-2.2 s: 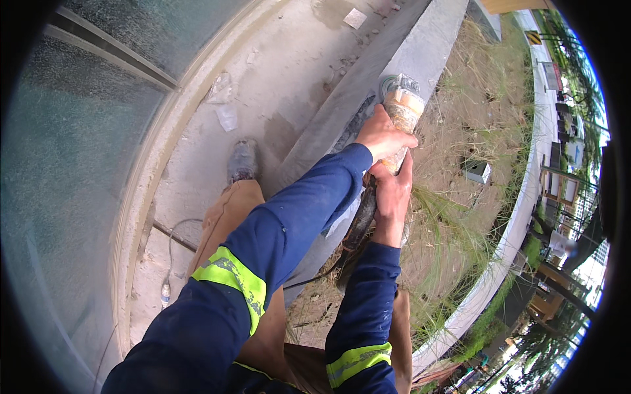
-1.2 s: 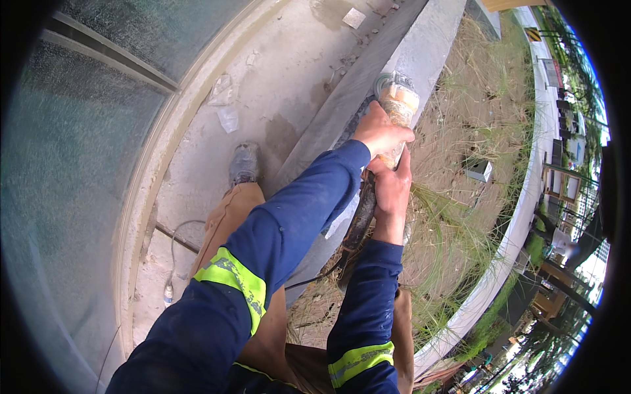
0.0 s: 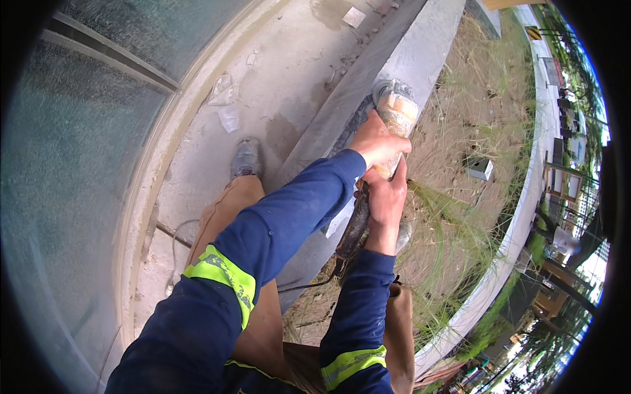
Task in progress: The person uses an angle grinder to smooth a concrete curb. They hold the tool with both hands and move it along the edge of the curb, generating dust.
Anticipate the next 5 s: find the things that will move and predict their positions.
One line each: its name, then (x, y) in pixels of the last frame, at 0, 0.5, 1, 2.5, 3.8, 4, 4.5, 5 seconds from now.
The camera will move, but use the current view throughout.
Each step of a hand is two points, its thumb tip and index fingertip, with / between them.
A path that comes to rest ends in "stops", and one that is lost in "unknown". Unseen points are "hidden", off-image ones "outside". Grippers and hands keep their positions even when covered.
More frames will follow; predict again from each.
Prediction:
dusty orange angle grinder: (387, 154) (387, 149) (386, 153) (379, 161) (383, 158) (383, 164) stops
left hand: (405, 145)/(371, 116) (404, 141)/(371, 112) (404, 145)/(371, 116) (399, 153)/(367, 125) (402, 149)/(369, 123) (401, 153)/(368, 126) stops

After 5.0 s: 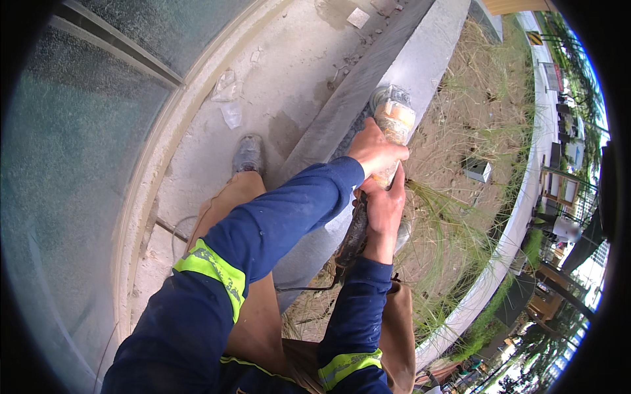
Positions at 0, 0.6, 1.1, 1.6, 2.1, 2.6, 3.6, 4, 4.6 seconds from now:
dusty orange angle grinder: (384, 164) (380, 162) (379, 189) (375, 173) (381, 167) (383, 165) (383, 160) stops
left hand: (402, 154)/(368, 127) (398, 152)/(366, 128) (399, 178)/(367, 148) (395, 163)/(363, 136) (400, 158)/(366, 129) (402, 157)/(372, 131) (402, 152)/(374, 125) stops
right hand: (363, 178)/(391, 157) (357, 180)/(389, 157) (354, 206)/(386, 182) (352, 191)/(384, 169) (358, 178)/(389, 160) (362, 175)/(394, 157) stops

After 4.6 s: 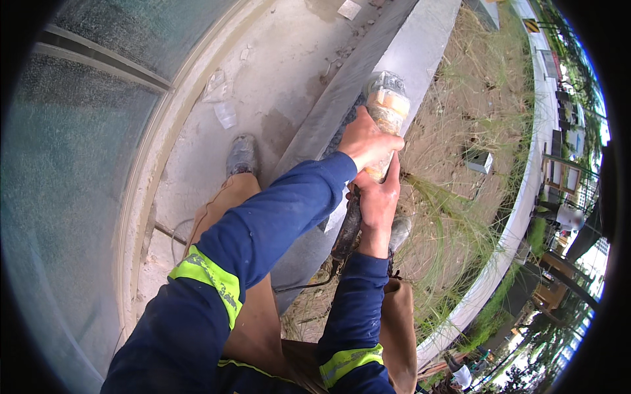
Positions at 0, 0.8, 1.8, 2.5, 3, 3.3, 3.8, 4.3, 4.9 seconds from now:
dusty orange angle grinder: (378, 155) (378, 158) (377, 162) (378, 159) (378, 157) (385, 152) (385, 147) (388, 166) (372, 158)
left hand: (397, 144)/(365, 117) (397, 146)/(363, 119) (398, 150)/(369, 126) (397, 147)/(365, 122) (398, 144)/(367, 119) (403, 140)/(371, 115) (404, 136)/(370, 111) (408, 154)/(384, 125) (390, 143)/(372, 120)
right hand: (352, 170)/(386, 150) (351, 173)/(387, 151) (350, 176)/(388, 155) (352, 175)/(389, 153) (355, 174)/(390, 150) (359, 166)/(394, 146) (359, 163)/(392, 142) (355, 187)/(397, 168) (341, 199)/(380, 172)

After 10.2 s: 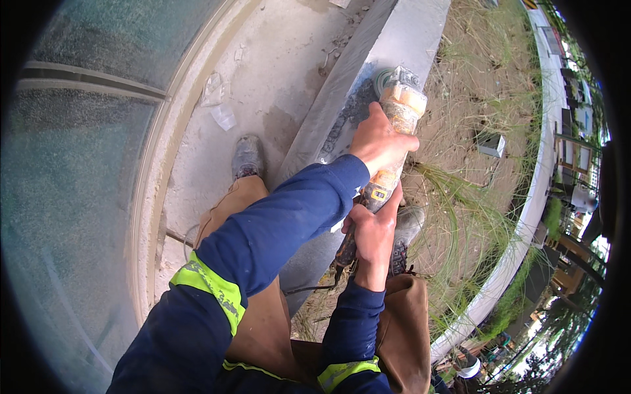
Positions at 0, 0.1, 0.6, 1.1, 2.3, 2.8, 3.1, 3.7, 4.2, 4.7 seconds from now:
dusty orange angle grinder: (388, 163) (389, 162) (379, 157) (380, 161) (377, 166) (376, 167) (378, 167) (378, 176) (364, 189) (371, 181)
left hand: (410, 144)/(381, 119) (410, 143)/(381, 119) (400, 133)/(367, 112) (397, 141)/(370, 117) (397, 145)/(368, 121) (399, 145)/(364, 122) (396, 148)/(368, 125) (397, 153)/(369, 131) (388, 173)/(367, 139) (397, 174)/(380, 144)
right hand: (353, 207)/(391, 176) (353, 208)/(391, 176) (349, 202)/(384, 169) (349, 207)/(384, 173) (347, 213)/(384, 180) (347, 215)/(384, 182) (348, 215)/(383, 183) (348, 222)/(385, 188) (342, 220)/(372, 187) (385, 199)/(385, 167)

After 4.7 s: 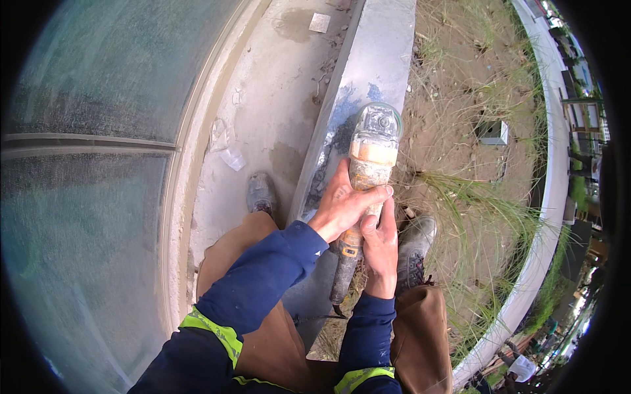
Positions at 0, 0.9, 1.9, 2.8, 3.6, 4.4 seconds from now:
dusty orange angle grinder: (363, 200) (234, 165) (246, 173) (348, 201) (367, 172) (363, 174)
left hand: (386, 189)/(368, 162) (200, 133)/(246, 113) (208, 139)/(261, 113) (367, 178)/(348, 146) (386, 156)/(348, 130) (379, 161)/(349, 137)
right hand: (373, 216)/(379, 184) (319, 141)/(326, 106) (390, 103)/(411, 85) (326, 243)/(375, 189) (342, 201)/(371, 169) (340, 198)/(371, 170)

